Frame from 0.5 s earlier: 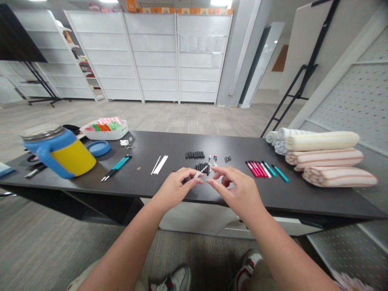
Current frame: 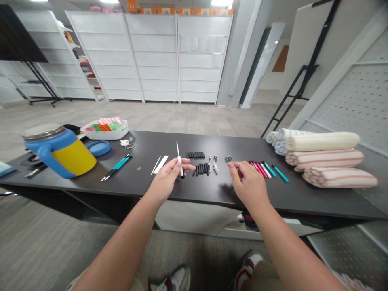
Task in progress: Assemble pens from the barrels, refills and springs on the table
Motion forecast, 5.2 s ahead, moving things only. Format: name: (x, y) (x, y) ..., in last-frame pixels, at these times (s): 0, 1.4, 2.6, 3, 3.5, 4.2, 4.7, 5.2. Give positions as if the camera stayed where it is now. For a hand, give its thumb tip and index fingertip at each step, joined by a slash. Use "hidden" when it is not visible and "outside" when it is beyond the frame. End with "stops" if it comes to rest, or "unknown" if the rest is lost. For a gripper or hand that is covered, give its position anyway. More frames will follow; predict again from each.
white pen barrel with refill: (180, 164) (170, 161) (195, 176) (196, 177) (200, 182) stops
black pen front tube: hidden hidden (223, 173) (221, 176) (213, 183) stops
left hand: (181, 163)/(188, 162) (172, 158)/(178, 160) (194, 180)/(197, 180) (195, 181)/(196, 182) (198, 185)/(200, 184) (199, 186)/(204, 184) (197, 184)/(203, 181) (197, 184)/(203, 182)
right hand: (231, 167)/(229, 168) (191, 176)/(195, 168) (217, 176)/(217, 172) (216, 179)/(215, 175) (209, 187)/(209, 184) stops

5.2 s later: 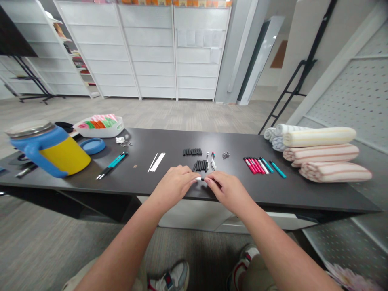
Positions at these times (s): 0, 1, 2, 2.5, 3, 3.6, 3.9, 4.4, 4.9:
white pen barrel with refill: (198, 179) (198, 179) (197, 180) (198, 181) (178, 155) (182, 152) (181, 154) (181, 155) (177, 155)
black pen front tube: (209, 180) (207, 181) (206, 182) (206, 182) (184, 150) (187, 149) (186, 151) (185, 153) (179, 145)
left hand: (194, 181)/(200, 179) (196, 181)/(200, 177) (196, 182)/(199, 180) (197, 183)/(201, 178) (179, 159)/(181, 154) (184, 153)/(187, 151) (182, 154)/(184, 155) (183, 155)/(184, 158) (191, 152)/(195, 153)
right hand: (206, 182)/(205, 182) (205, 183)/(204, 183) (204, 183)/(204, 184) (205, 183)/(203, 184) (212, 177)/(213, 168) (214, 176)/(212, 175) (215, 176)/(213, 177) (214, 176)/(212, 178) (214, 175)/(213, 169)

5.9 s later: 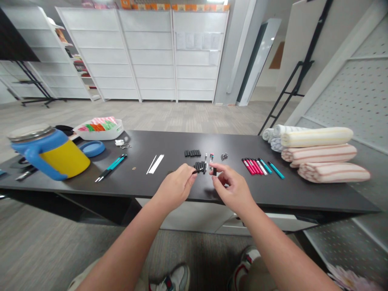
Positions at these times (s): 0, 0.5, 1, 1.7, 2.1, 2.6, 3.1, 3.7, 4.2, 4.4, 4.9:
black rubber grip sleeve: (215, 171) (214, 173) (213, 172) (209, 173) (205, 174) (205, 176) (202, 180) stops
left hand: (194, 176)/(196, 177) (194, 177)/(194, 174) (196, 176)/(198, 173) (196, 178)/(197, 174) (196, 179)/(198, 176) (197, 181)/(197, 177) (201, 188)/(198, 177) stops
right hand: (215, 179)/(209, 166) (216, 179)/(212, 170) (218, 177)/(213, 172) (215, 178)/(209, 173) (214, 178)/(209, 170) (213, 178)/(217, 167) (210, 183)/(213, 167) (206, 186)/(209, 166) stops

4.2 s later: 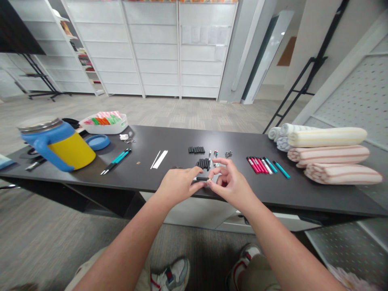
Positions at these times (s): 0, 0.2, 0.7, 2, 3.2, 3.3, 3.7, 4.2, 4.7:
black rubber grip sleeve: (202, 179) (203, 179) (204, 178) (205, 178) (185, 156) (180, 152) (176, 149) (180, 151) (184, 154)
left hand: (204, 184)/(201, 173) (205, 183)/(201, 174) (205, 184)/(203, 177) (202, 182)/(199, 180) (188, 158)/(187, 166) (184, 155)/(184, 164) (179, 153)/(182, 162) unknown
right hand: (209, 183)/(213, 163) (209, 183)/(212, 163) (209, 182)/(213, 162) (210, 181)/(212, 165) (219, 167)/(218, 161) (230, 162)/(228, 156) (232, 163)/(229, 154) (229, 163)/(229, 161) (226, 164)/(227, 166)

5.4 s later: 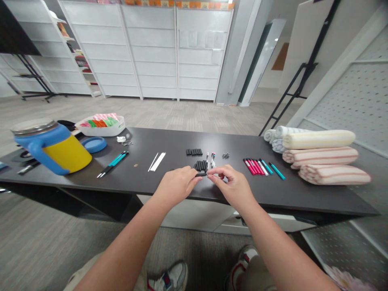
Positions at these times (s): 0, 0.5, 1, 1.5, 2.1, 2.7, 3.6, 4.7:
white pen barrel with refill: hidden hidden hidden hidden hidden hidden (179, 164) (187, 161)
black rubber grip sleeve: (201, 175) (201, 175) (201, 177) (202, 178) (202, 178) (202, 177) (172, 153) (172, 155)
silver pen tip cone: (208, 173) (207, 175) (207, 178) (208, 179) (208, 179) (208, 178) (168, 146) (166, 152)
silver pen clicker: hidden hidden hidden hidden hidden hidden (207, 156) (208, 171)
left hand: (200, 179)/(193, 180) (199, 179)/(196, 177) (199, 180)/(196, 178) (198, 181)/(198, 178) (200, 181)/(199, 177) (199, 179)/(199, 176) (177, 156)/(178, 155) (181, 157)/(182, 156)
right hand: (210, 176)/(208, 174) (209, 176)/(206, 177) (209, 180)/(206, 181) (208, 181)/(207, 183) (209, 181)/(208, 184) (209, 180)/(209, 185) (210, 155)/(211, 156) (209, 175)/(209, 173)

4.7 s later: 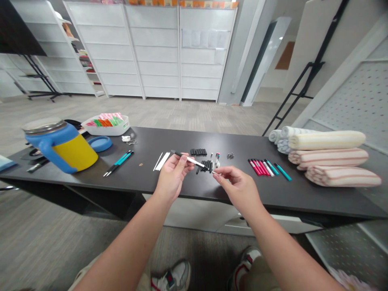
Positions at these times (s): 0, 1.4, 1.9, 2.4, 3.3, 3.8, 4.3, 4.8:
white pen barrel with refill: (193, 161) (202, 165) (201, 164) (202, 164) (201, 164) (199, 166) (199, 170) (199, 171)
black rubber grip sleeve: (179, 154) (187, 156) (187, 156) (187, 156) (187, 156) (186, 155) (190, 156) (190, 156)
silver pen tip cone: (173, 151) (181, 153) (180, 154) (181, 153) (181, 153) (181, 152) (186, 150) (187, 150)
silver pen clicker: (214, 171) (214, 172) (214, 171) (214, 172) (213, 172) (211, 174) (209, 184) (207, 187)
left hand: (188, 156)/(188, 156) (196, 160)/(195, 158) (195, 160)/(195, 158) (196, 160)/(195, 158) (196, 160)/(195, 159) (194, 158)/(194, 158) (197, 161)/(197, 160) (197, 161)/(197, 161)
right hand: (215, 175)/(215, 173) (217, 174)/(214, 178) (217, 173)/(215, 176) (217, 172)/(215, 178) (215, 174)/(214, 178) (214, 177)/(211, 181) (209, 184)/(208, 189) (207, 187)/(208, 192)

